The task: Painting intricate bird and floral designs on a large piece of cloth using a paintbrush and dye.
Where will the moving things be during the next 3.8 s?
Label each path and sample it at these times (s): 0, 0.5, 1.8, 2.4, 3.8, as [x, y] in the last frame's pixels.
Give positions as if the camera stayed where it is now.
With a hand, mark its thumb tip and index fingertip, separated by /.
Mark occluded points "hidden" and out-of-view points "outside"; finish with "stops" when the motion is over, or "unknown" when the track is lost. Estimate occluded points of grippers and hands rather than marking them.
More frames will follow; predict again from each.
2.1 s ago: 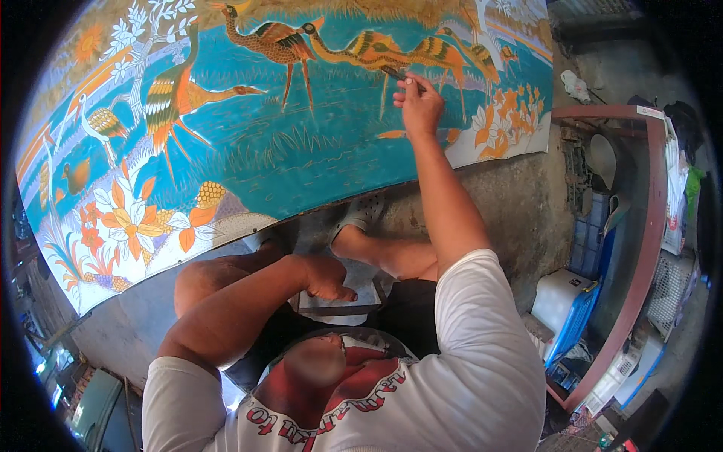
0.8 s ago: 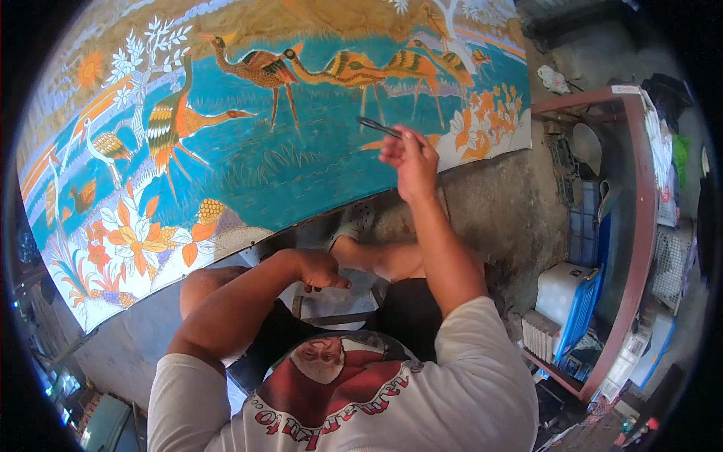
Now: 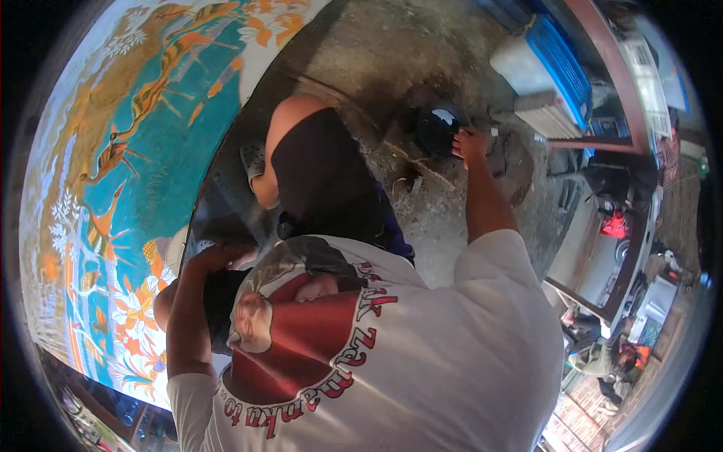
dark thin paintbrush: hidden hidden [159, 98] [162, 98] [178, 81]
left hand: [241, 255]/[238, 259] [242, 270]/[236, 256] [176, 291]/[170, 285] stops
right hand: [459, 129]/[458, 128] [453, 140]/[452, 139] [164, 92]/[161, 92] [169, 91]/[166, 90] [182, 75]/[180, 73]

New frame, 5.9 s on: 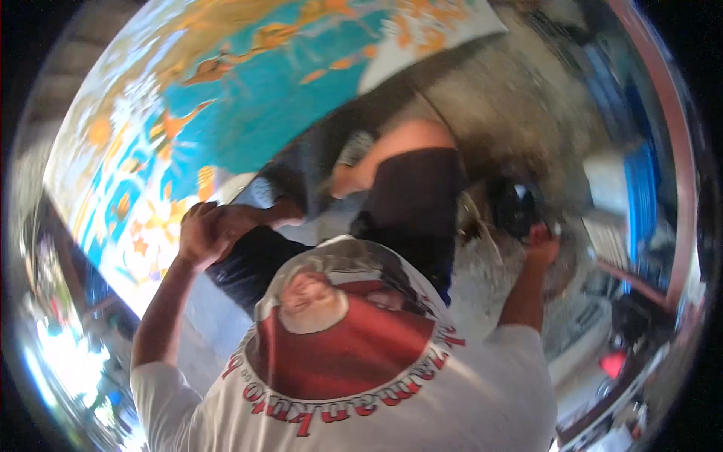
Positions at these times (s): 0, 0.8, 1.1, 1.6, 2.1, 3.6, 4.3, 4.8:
dark thin paintbrush: hidden [300, 25] [272, 45] [265, 53] [268, 53] [277, 47] [283, 47] [283, 45]
right hand: [553, 229]/[543, 223] [326, 17]/[316, 19] [284, 38]/[281, 38] [272, 49]/[269, 48] [277, 48]/[273, 47] [284, 43]/[281, 42] stops

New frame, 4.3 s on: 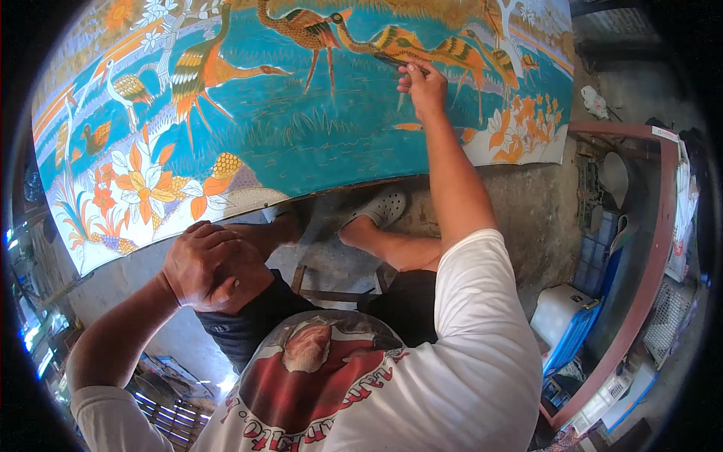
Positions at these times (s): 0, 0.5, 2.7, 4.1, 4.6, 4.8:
dark thin paintbrush: [399, 63] [402, 62] hidden [405, 67] [413, 70] [412, 71]
left hand: [235, 285]/[238, 247] [235, 283]/[238, 246] [244, 263]/[241, 241] [242, 279]/[243, 249] stops
right hand: [409, 66]/[404, 60] [409, 63]/[406, 57] [493, 349]/[493, 343] [418, 72]/[414, 66] [423, 76]/[420, 70] [423, 77]/[419, 70]

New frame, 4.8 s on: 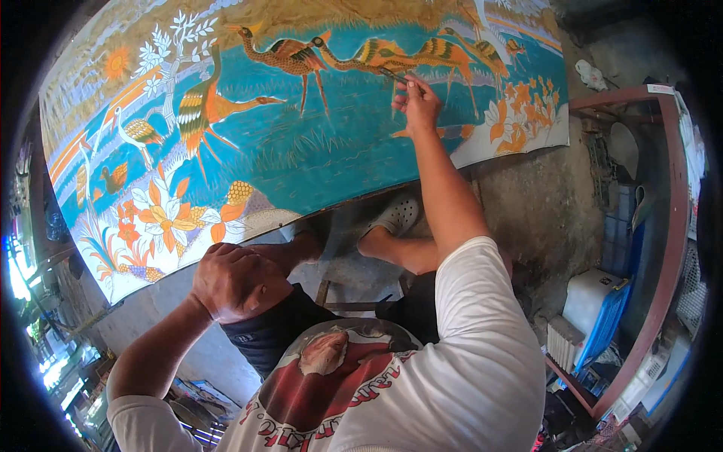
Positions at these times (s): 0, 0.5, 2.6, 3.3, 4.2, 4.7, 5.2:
dark thin paintbrush: [400, 79] [394, 78] hidden [456, 94] [407, 81] [412, 79] [406, 83]
left hand: [262, 293]/[260, 264] [262, 293]/[261, 261] [266, 271]/[258, 255] [267, 287]/[261, 267] stops
right hand: [411, 83]/[406, 77] [404, 81]/[400, 76] [521, 334]/[517, 325] [485, 113]/[473, 103] [421, 87]/[416, 82] stops

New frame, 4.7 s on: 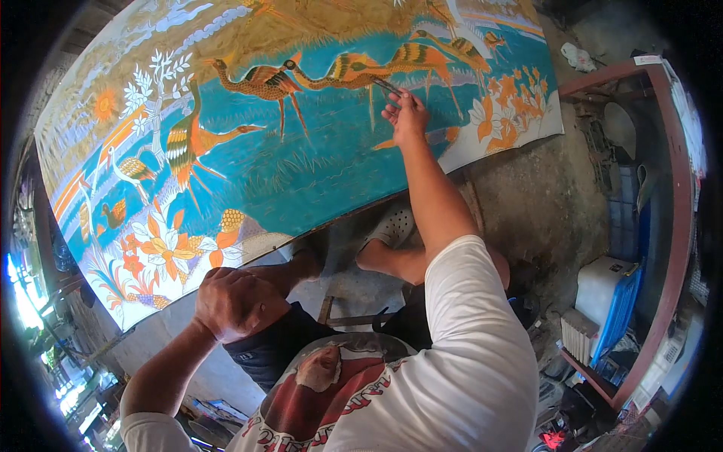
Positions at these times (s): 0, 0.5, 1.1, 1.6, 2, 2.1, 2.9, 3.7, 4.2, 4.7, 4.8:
dark thin paintbrush: [391, 88] [384, 93] [434, 106] [536, 262] [544, 267] [547, 269] [566, 282] [413, 76] [402, 74] stops
left hand: [260, 310]/[258, 286] [261, 310]/[257, 287] [261, 305]/[259, 288] [269, 301]/[259, 288] [264, 294]/[250, 282] [258, 287]/[248, 278] [335, 304]/[313, 290] [386, 285]/[347, 286] [390, 284]/[348, 285] stops
right hand: [404, 93]/[398, 89] [399, 96]/[393, 92] [455, 117]/[448, 111] [547, 269]/[543, 264] [527, 323]/[523, 315] [519, 324]/[520, 320] [568, 301]/[565, 294] [438, 87]/[431, 81] [421, 80]/[417, 76] [414, 83]/[412, 76] [411, 82]/[410, 76]

